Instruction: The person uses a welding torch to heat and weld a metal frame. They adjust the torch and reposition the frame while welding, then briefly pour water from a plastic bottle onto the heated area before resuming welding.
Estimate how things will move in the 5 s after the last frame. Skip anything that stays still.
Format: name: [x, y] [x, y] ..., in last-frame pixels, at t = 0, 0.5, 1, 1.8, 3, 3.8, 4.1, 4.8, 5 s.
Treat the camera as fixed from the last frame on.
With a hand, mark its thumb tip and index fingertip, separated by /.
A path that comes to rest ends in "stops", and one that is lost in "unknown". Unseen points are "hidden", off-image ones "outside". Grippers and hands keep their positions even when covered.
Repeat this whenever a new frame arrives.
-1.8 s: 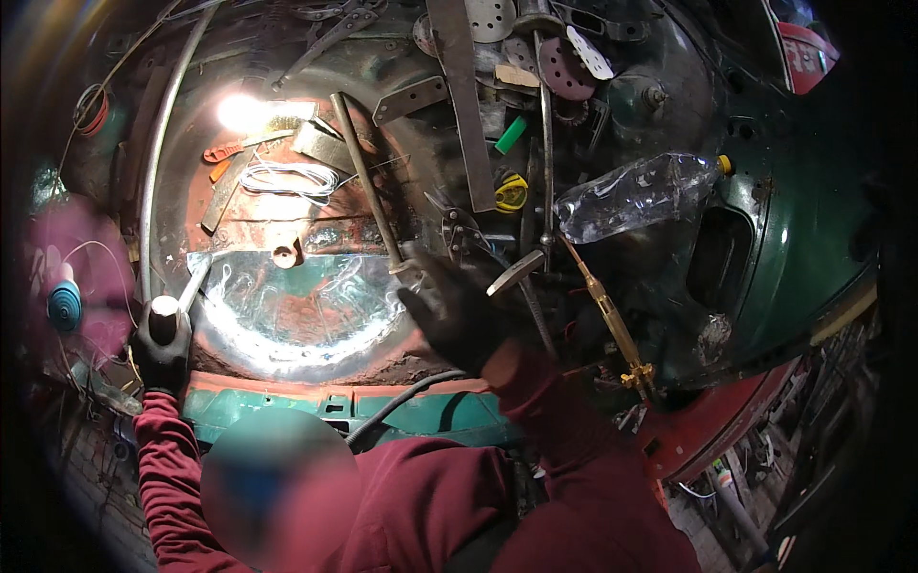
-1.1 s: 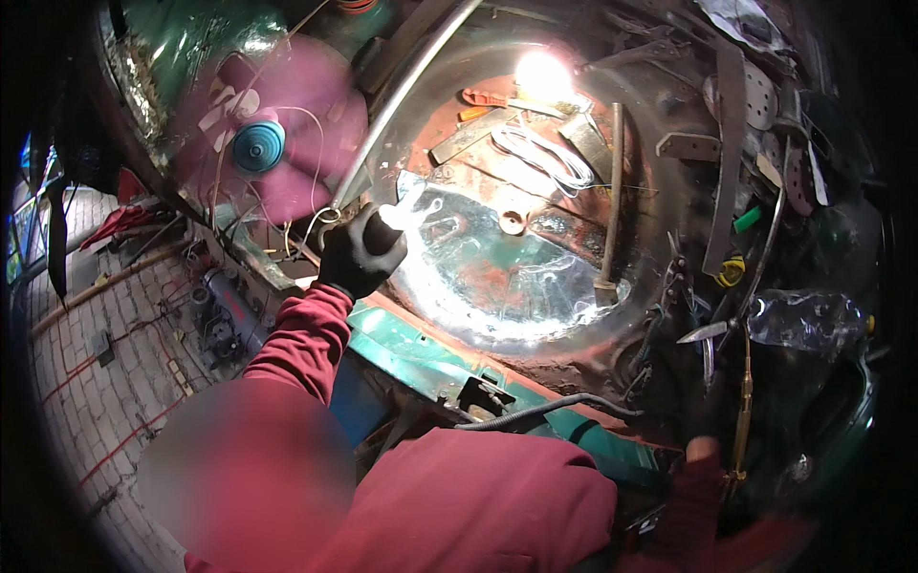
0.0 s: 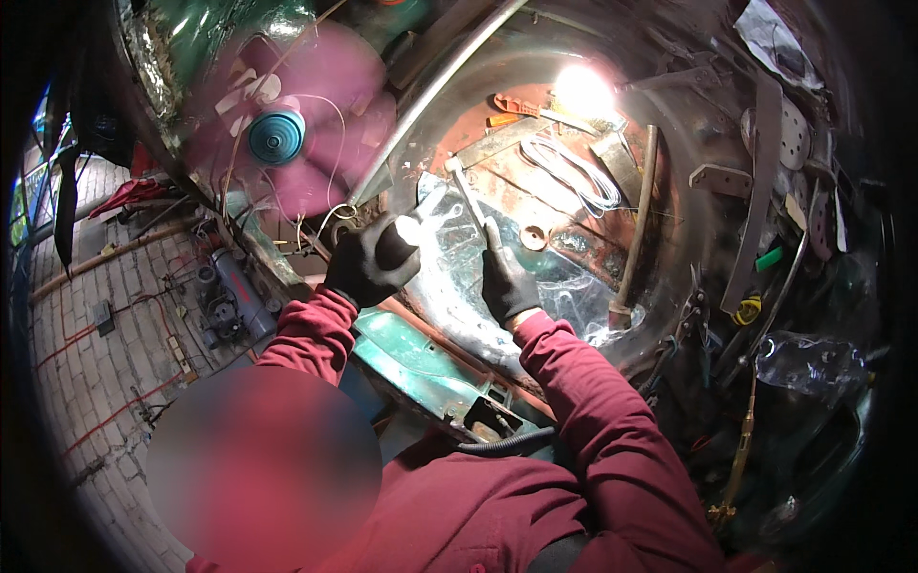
heavy club hammer with metal handle: [420, 216] [418, 222] [417, 222] [420, 228] [419, 223] [434, 208] [469, 212] [574, 228] [571, 225]
slim pointed body hammer: [472, 205] [466, 226] [498, 223] [494, 219] [476, 216] [699, 421] stops
locking pliers with teal handles: [693, 315] [693, 315] [693, 315] [693, 315] [693, 315] [693, 315] [693, 315] [654, 299] [650, 295]
left hand: [415, 255]/[404, 228] [413, 264]/[399, 238] [410, 266]/[391, 243] [417, 275]/[400, 249] [410, 268]/[404, 242] [423, 270]/[422, 243] [446, 292]/[447, 264] [585, 299]/[594, 285] [590, 297]/[593, 286]
right hand: [489, 262]/[488, 223] [487, 267]/[484, 237] [514, 270]/[516, 243] [513, 264]/[512, 238] [500, 249]/[496, 226] [693, 456]/[716, 445] [645, 360]/[674, 342] [635, 315]/[650, 310] [631, 325]/[636, 317]

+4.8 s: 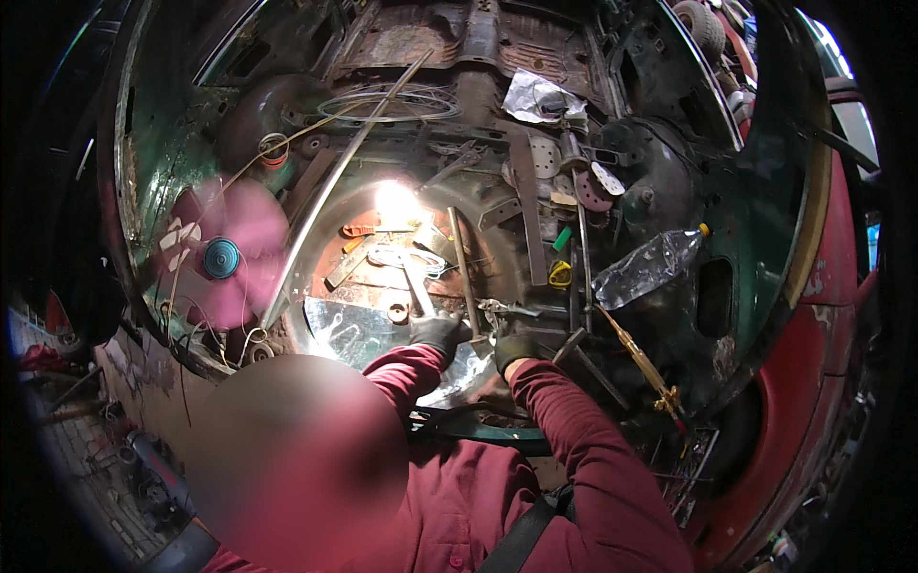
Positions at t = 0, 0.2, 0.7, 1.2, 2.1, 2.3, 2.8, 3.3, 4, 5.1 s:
locking pliers with teal handles: [501, 315] [498, 316] [548, 237] [530, 211] stops
left hand: [450, 338]/[453, 327] [456, 339]/[455, 332] [462, 329]/[463, 325] [313, 392]/[319, 328] outside outside outside unknown
right hand: [497, 338]/[508, 330] [499, 346]/[501, 341] [540, 264]/[552, 248] [546, 377]/[552, 369] [603, 527]/[597, 517] [610, 546]/[606, 535] [600, 559]/[592, 546] [557, 542]/[555, 531] [593, 527]/[603, 521] [478, 322]/[476, 289]

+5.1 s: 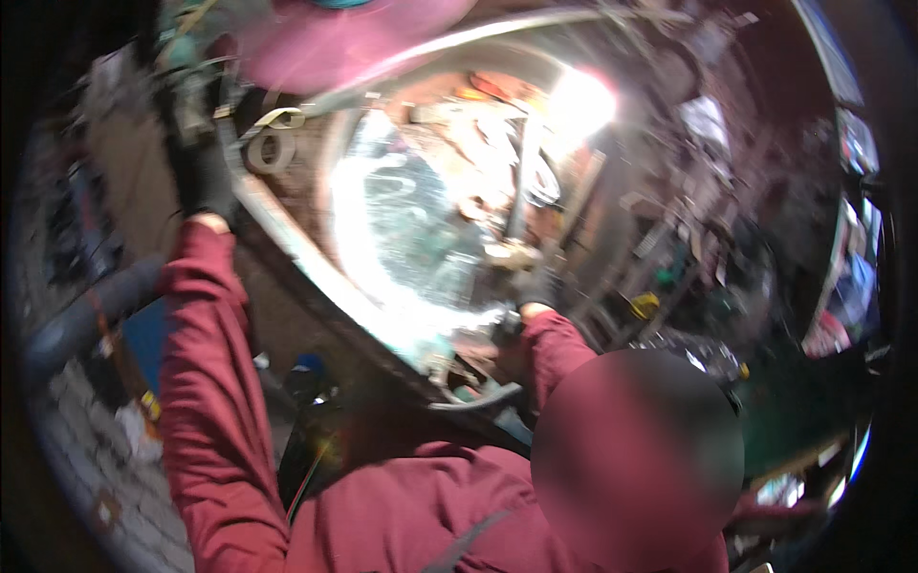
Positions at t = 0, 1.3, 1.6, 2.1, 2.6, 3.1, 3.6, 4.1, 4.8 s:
slim pointed body hammer: [594, 393] [594, 393] [586, 369] [501, 184] [380, 155] [379, 145] [375, 149] [375, 144] [383, 143]
left hand: [219, 133]/[200, 109] [200, 127]/[197, 109] [201, 111]/[184, 94] [213, 113]/[176, 94] [217, 116]/[167, 99] [216, 127]/[165, 103] [216, 136]/[166, 108] [211, 128]/[166, 101] [206, 136]/[169, 105]
right hand: [525, 269]/[550, 239] [584, 372]/[577, 347] [597, 367]/[597, 360] [530, 218]/[526, 175] [404, 177]/[399, 157] [406, 162]/[409, 151] [399, 180]/[392, 167] [396, 174]/[391, 161] [398, 173]/[394, 167]

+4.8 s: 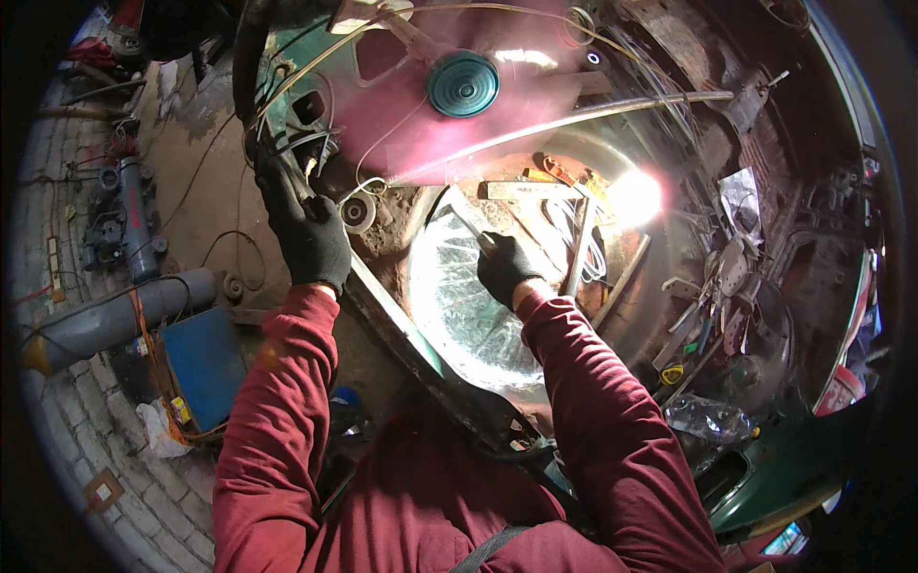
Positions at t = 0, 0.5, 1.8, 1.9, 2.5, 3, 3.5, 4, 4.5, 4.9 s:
slim pointed body hammer: [472, 226] [468, 230] [465, 233] [465, 230] [464, 227] [457, 234] [458, 244] [462, 231] stops
right hand: [479, 251]/[475, 244] [473, 253]/[469, 240] [474, 253]/[470, 243] [472, 247]/[469, 236] [469, 254]/[455, 243] [455, 262]/[460, 257] [442, 284]/[452, 270] [455, 254]/[463, 255] stops

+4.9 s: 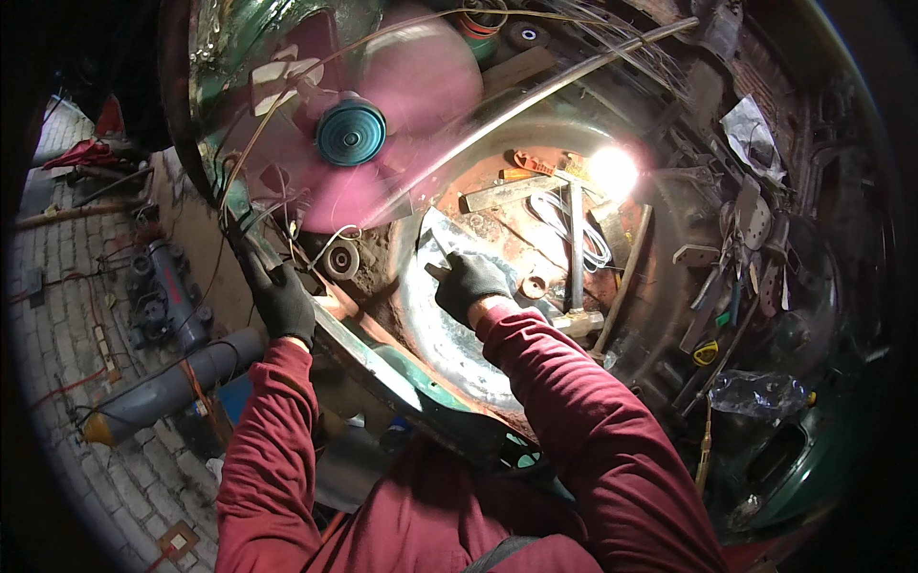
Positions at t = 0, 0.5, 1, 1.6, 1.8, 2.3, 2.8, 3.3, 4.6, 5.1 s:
heavy club hammer with metal handle: [577, 269] [577, 269] [577, 269] [577, 269] [577, 269] [577, 269] [577, 269] [582, 268] [706, 315] [752, 289]
slim pointed body hammer: [442, 255] [441, 254] [442, 257] [439, 267] [431, 264] [427, 260] [420, 267] [427, 263] [425, 249] [430, 251]
left hand: [279, 264]/[244, 239] [281, 260]/[245, 235] [290, 261]/[268, 241] [377, 319]/[368, 275] [417, 292]/[411, 272] [414, 285]/[405, 278] [402, 288]/[395, 267] [428, 291]/[414, 276] [426, 255]/[404, 260] [427, 262]/[412, 264]
right hand: [442, 275]/[451, 273] [437, 275]/[451, 275] [437, 275]/[448, 271] [418, 310]/[432, 293] [416, 309]/[423, 295] [408, 330]/[417, 285] [534, 370]/[541, 341] [564, 313]/[582, 286] [690, 323]/[721, 295] [736, 311]/[763, 280]

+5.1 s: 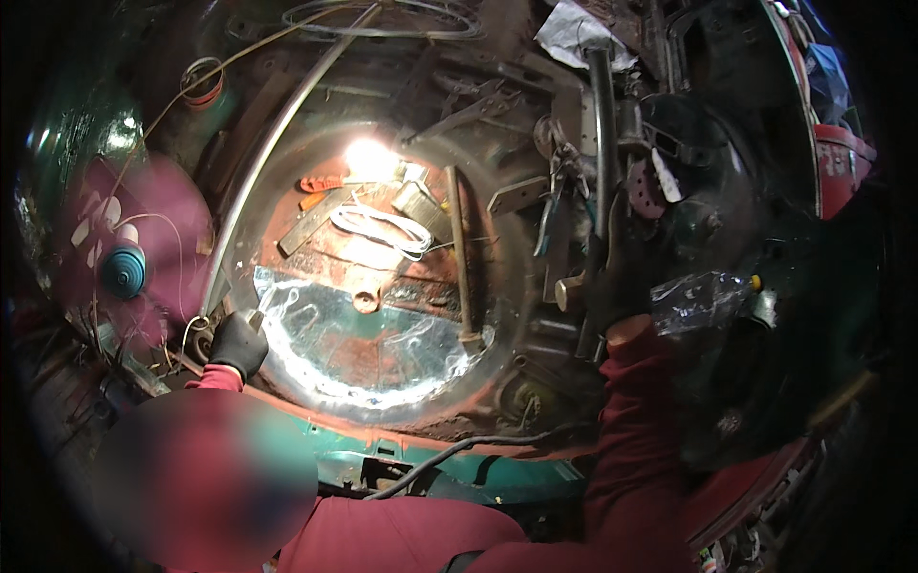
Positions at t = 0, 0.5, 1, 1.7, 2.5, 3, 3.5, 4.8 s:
heavy club hammer with metal handle: [601, 208] [614, 159] [614, 151] [613, 169] stops
slim pointed body hammer: [262, 308] [267, 307] [267, 307] [266, 308] [411, 241] [441, 224] [458, 242] [458, 242]
left hand: [262, 320]/[256, 326] [267, 319]/[261, 322] [271, 319]/[263, 323] [273, 314]/[262, 317] [416, 281]/[412, 253] [474, 268]/[462, 238] [436, 257]/[430, 246] [316, 195]/[300, 192]
right hand: [596, 239]/[618, 189] [605, 197]/[621, 152] [625, 169]/[621, 147] [570, 408]/[586, 373] [586, 451]/[604, 435] [586, 452]/[597, 437] stops

